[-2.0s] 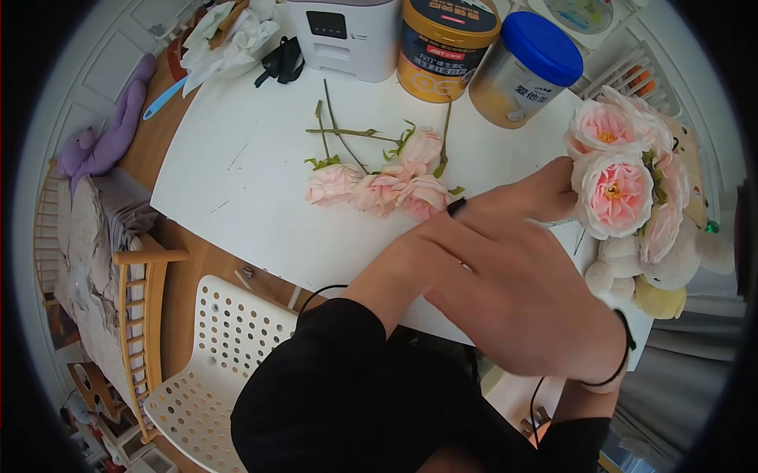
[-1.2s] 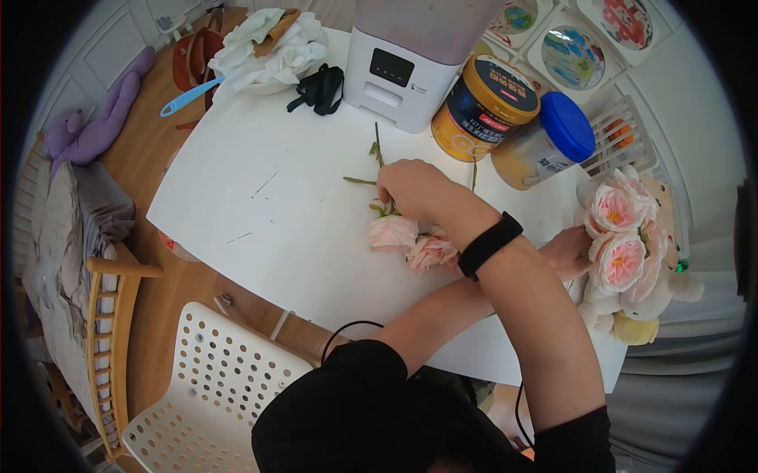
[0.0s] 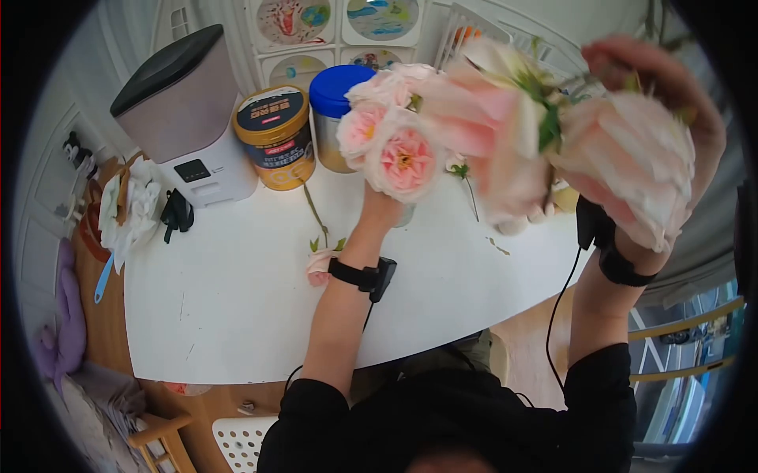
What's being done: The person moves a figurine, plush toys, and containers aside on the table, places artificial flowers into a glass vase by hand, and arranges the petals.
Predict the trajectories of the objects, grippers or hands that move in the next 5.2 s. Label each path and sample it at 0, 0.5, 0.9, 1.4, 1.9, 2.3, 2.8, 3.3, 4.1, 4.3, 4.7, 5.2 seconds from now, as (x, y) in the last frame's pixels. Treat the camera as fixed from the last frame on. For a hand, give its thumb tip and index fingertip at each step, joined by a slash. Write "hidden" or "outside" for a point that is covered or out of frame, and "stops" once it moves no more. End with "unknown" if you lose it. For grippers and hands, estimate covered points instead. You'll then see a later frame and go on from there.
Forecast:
bouquet of pink roses: (393, 124) (383, 124) (379, 126) (384, 127) hidden hidden hidden hidden (370, 124) (355, 127) stops
small bunch of pink roses: (551, 142) (555, 264) (454, 178) (432, 190) stops
pink rose with stem: (321, 265) (321, 265) (321, 265) (321, 265) (314, 266) (238, 247) (291, 276) (266, 289) (504, 147) (457, 157) (393, 142) (411, 130)
left hand: (417, 177)/(408, 149) (382, 158)/(382, 139) (389, 165)/(383, 142) (386, 163)/(377, 137) unknown
right hand: (604, 108)/(602, 40) (562, 237)/(544, 228) (470, 190)/(464, 195) (376, 288)/(352, 267) (318, 245)/(316, 241) (271, 228)/(268, 226) (309, 243)/(289, 239) (284, 249)/(277, 243) (467, 175)/(459, 157) (445, 179)/(438, 151) (408, 169)/(406, 170) (404, 162)/(400, 166)

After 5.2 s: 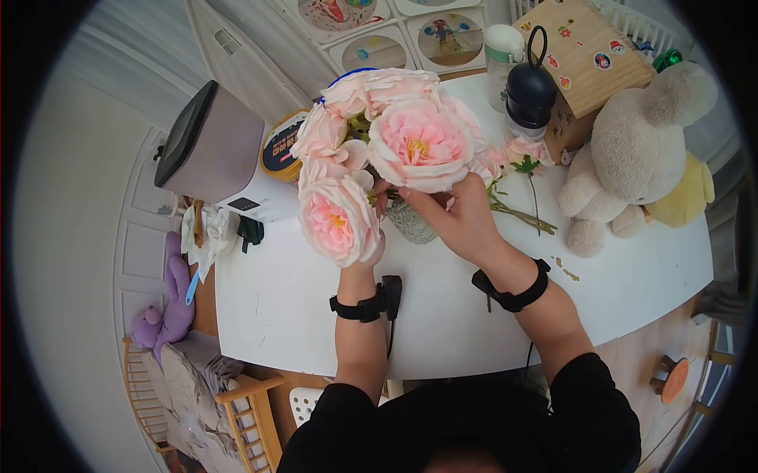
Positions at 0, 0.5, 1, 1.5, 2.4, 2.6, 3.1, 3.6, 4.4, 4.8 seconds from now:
pink rose with stem: (419, 147) (438, 161) (404, 154) (444, 148) (456, 145) stops
pink rose with stem: hidden hidden hidden hidden hidden hidden hidden (481, 178) (519, 125) (679, 159)
left hand: (377, 198)/(373, 180) (376, 198)/(374, 180) (374, 204)/(363, 181) (392, 200)/(403, 180) (384, 193)/(395, 184) (379, 192)/(384, 188) (388, 200)/(379, 180) (384, 197)/(379, 176) (380, 196)/(383, 186) (384, 196)/(389, 183)
right hand: (406, 197)/(409, 197) (424, 192)/(426, 164) (408, 207)/(403, 186) (421, 196)/(411, 178) (425, 179)/(418, 164) (424, 177)/(419, 162) (431, 189)/(426, 159) (514, 216)/(514, 201) (512, 173)/(510, 168) (618, 181)/(626, 165)

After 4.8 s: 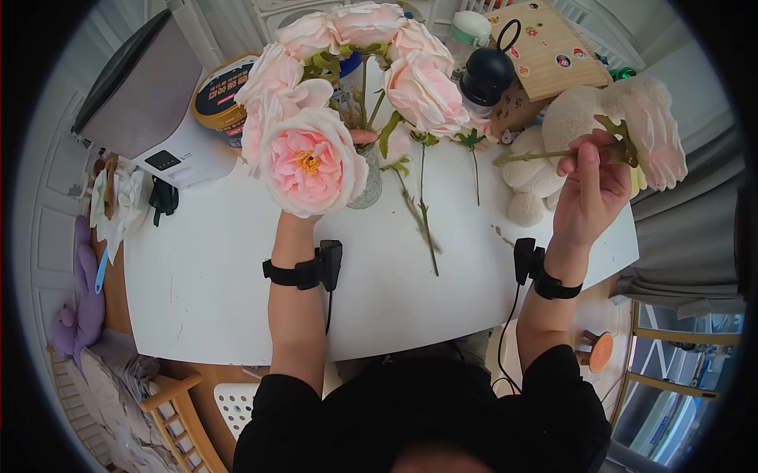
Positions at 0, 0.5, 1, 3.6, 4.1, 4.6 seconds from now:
bouquet of pink roses: (343, 101) (342, 101) (337, 100) (353, 115) (347, 122) (334, 136)
pink rose with stem: (424, 97) (423, 94) (408, 81) hidden hidden hidden
pink rose with stem: (642, 136) (573, 189) (405, 167) (368, 193) (413, 170) (388, 184)
left hand: (338, 146)/(344, 133) (353, 152)/(355, 134) (337, 156)/(340, 130) unknown
right hand: (586, 147)/(594, 135) (493, 176)/(476, 155) (397, 189)/(403, 155) (392, 151)/(382, 110) (408, 152)/(411, 113) (429, 133)/(418, 108)

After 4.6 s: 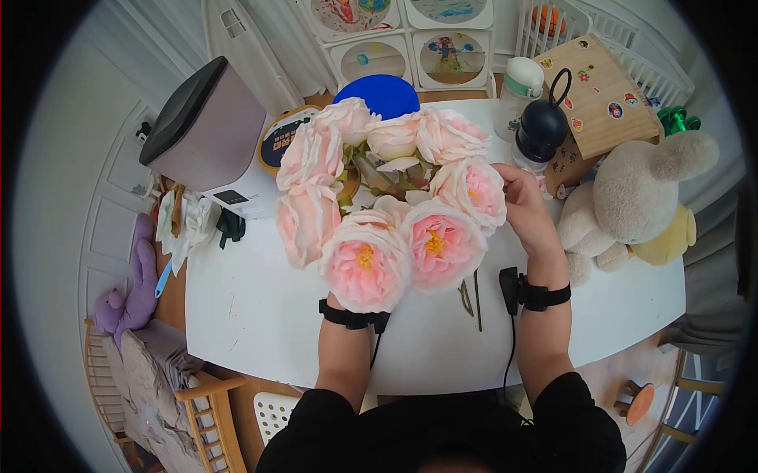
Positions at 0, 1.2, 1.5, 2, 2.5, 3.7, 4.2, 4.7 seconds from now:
bouquet of pink roses: (391, 199) (404, 186) (414, 181) (421, 165) (432, 176) (437, 179) (486, 172) (479, 179)
pink rose with stem: (441, 244) (428, 258) (479, 224) (424, 225) (423, 246) (425, 246) hidden hidden
left hand: (357, 240)/(370, 219) (367, 186)/(380, 180) (361, 194)/(370, 184) (422, 228)/(415, 198) (402, 202)/(394, 172) (344, 196)/(332, 171) (453, 223)/(415, 175) (476, 187)/(472, 172)
right hand: (479, 200)/(470, 174) (488, 198)/(480, 175) (496, 196)/(491, 176) (465, 213)/(461, 184) (464, 210)/(471, 171) (516, 177)/(515, 143) (552, 193)/(549, 143) (535, 189)/(534, 154)

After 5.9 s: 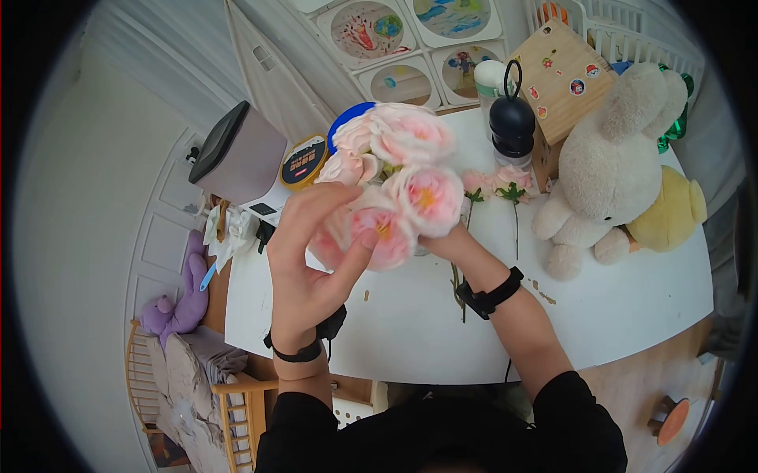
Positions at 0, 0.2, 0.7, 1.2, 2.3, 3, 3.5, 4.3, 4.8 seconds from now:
bouquet of pink roses: (388, 183) (389, 190) (388, 190) (389, 191) (363, 203) (364, 202) (394, 205) hidden hidden
left hand: (372, 238)/(354, 189) (383, 236)/(356, 171) (373, 225)/(344, 146) (362, 219)/(339, 149) (289, 206)/(281, 186) (321, 209)/(316, 177) (353, 227)/(339, 189) unknown
right hand: (391, 227)/(393, 185) (390, 232)/(392, 179) (427, 203)/(407, 183) (433, 219)/(415, 195) (443, 188)/(444, 144) (420, 202)/(426, 143) (466, 157)/(474, 119) (474, 160)/(474, 131) (470, 189)/(464, 181)

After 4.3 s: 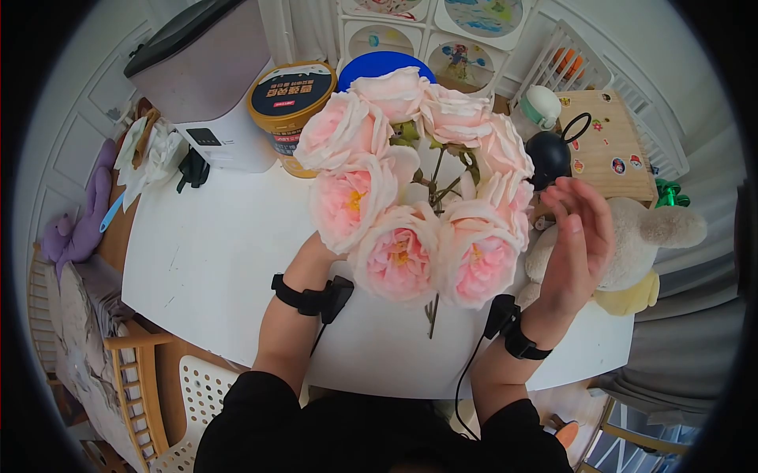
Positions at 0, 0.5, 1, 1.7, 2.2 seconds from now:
bouquet of pink roses: hidden hidden (423, 142) (404, 181) (407, 181)
right hand: (571, 214)/(575, 181) (517, 221)/(512, 208) (451, 224)/(451, 210) unknown

